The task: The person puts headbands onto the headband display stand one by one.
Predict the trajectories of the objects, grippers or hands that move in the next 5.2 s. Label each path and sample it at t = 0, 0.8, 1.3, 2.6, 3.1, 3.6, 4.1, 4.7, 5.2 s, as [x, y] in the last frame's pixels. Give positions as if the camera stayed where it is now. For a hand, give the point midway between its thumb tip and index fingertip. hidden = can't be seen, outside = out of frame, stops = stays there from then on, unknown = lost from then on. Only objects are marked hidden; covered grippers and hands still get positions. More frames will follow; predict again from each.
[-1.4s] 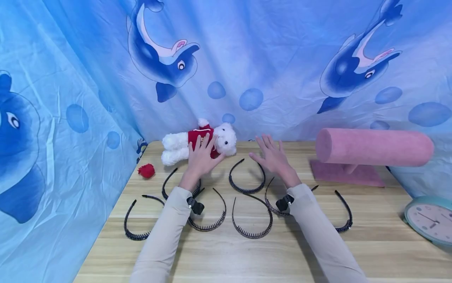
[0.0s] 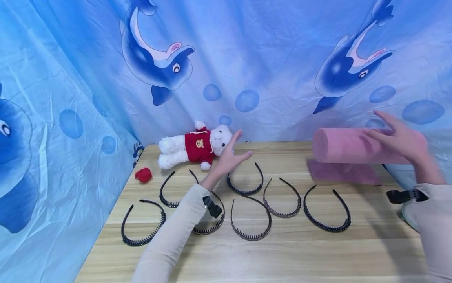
pink velvet headband display stand: [363, 150] [362, 150] [362, 149] [317, 141] [297, 137] [287, 136] stops
left hand: [243, 139] [274, 139] [298, 142] [280, 132] [258, 129] [248, 129] [248, 128] [248, 128] [247, 133]
right hand: [369, 117] [410, 131] [414, 129] [353, 125] [329, 123] [317, 123] stops

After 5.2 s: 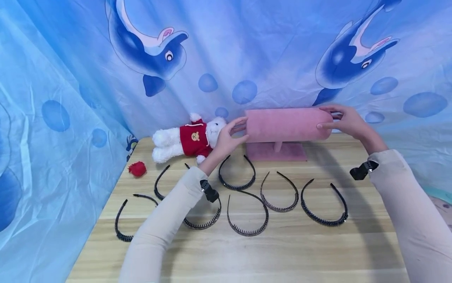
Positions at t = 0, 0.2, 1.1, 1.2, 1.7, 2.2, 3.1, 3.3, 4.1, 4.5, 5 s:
thick black toothed headband: [237, 188] [237, 188] [237, 188] [238, 189] [239, 188] [239, 189] [238, 169] [238, 163] [232, 147] [229, 146] [224, 144]
left hand: [244, 127] [242, 135] [223, 183] [222, 185] [223, 186] [222, 186] [225, 170] [225, 165] [217, 150] [214, 152] [213, 150]

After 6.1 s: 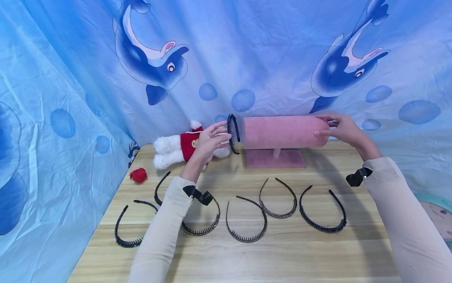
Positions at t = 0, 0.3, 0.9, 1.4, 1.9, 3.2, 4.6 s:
thick black toothed headband: [230, 124] [235, 123] [244, 127] [247, 129] [247, 130] [259, 130] [279, 131]
left hand: [225, 128] [230, 124] [241, 125] [242, 125] [243, 124] [258, 128] [277, 127]

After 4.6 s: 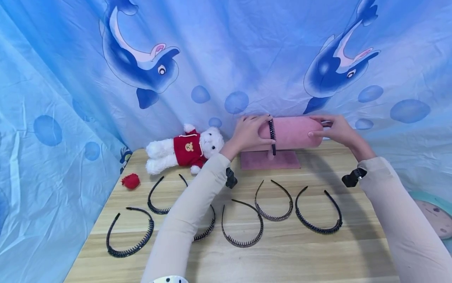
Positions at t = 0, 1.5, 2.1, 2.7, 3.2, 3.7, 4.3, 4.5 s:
thick black toothed headband: [273, 132] [302, 131] stops
left hand: [271, 129] [302, 127] [298, 130] [273, 158] [262, 196] [262, 214] [268, 220] [269, 217]

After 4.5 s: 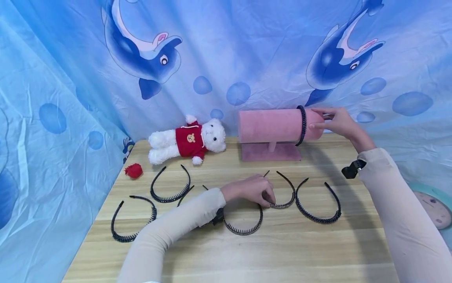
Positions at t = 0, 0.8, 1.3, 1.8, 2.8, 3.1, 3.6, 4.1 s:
thin dark patterned toothed headband: [279, 207] [275, 190] [267, 178] [256, 165] [233, 154] [225, 149] [212, 134] [226, 125]
left hand: [270, 208] [267, 194] [260, 180] [253, 168] [231, 153] [223, 149] [209, 134] [223, 124]

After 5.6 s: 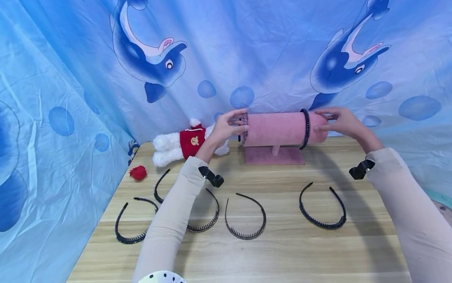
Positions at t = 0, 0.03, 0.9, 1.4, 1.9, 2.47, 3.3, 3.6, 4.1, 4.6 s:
thin dark patterned toothed headband: [245, 127] [245, 127] [245, 128] [245, 128] [246, 129] [258, 129] [275, 128] [280, 129] [286, 129] [297, 129]
left hand: [243, 118] [243, 118] [241, 119] [242, 121] [245, 124] [257, 125] [275, 125] [280, 125] [285, 123] [296, 124]

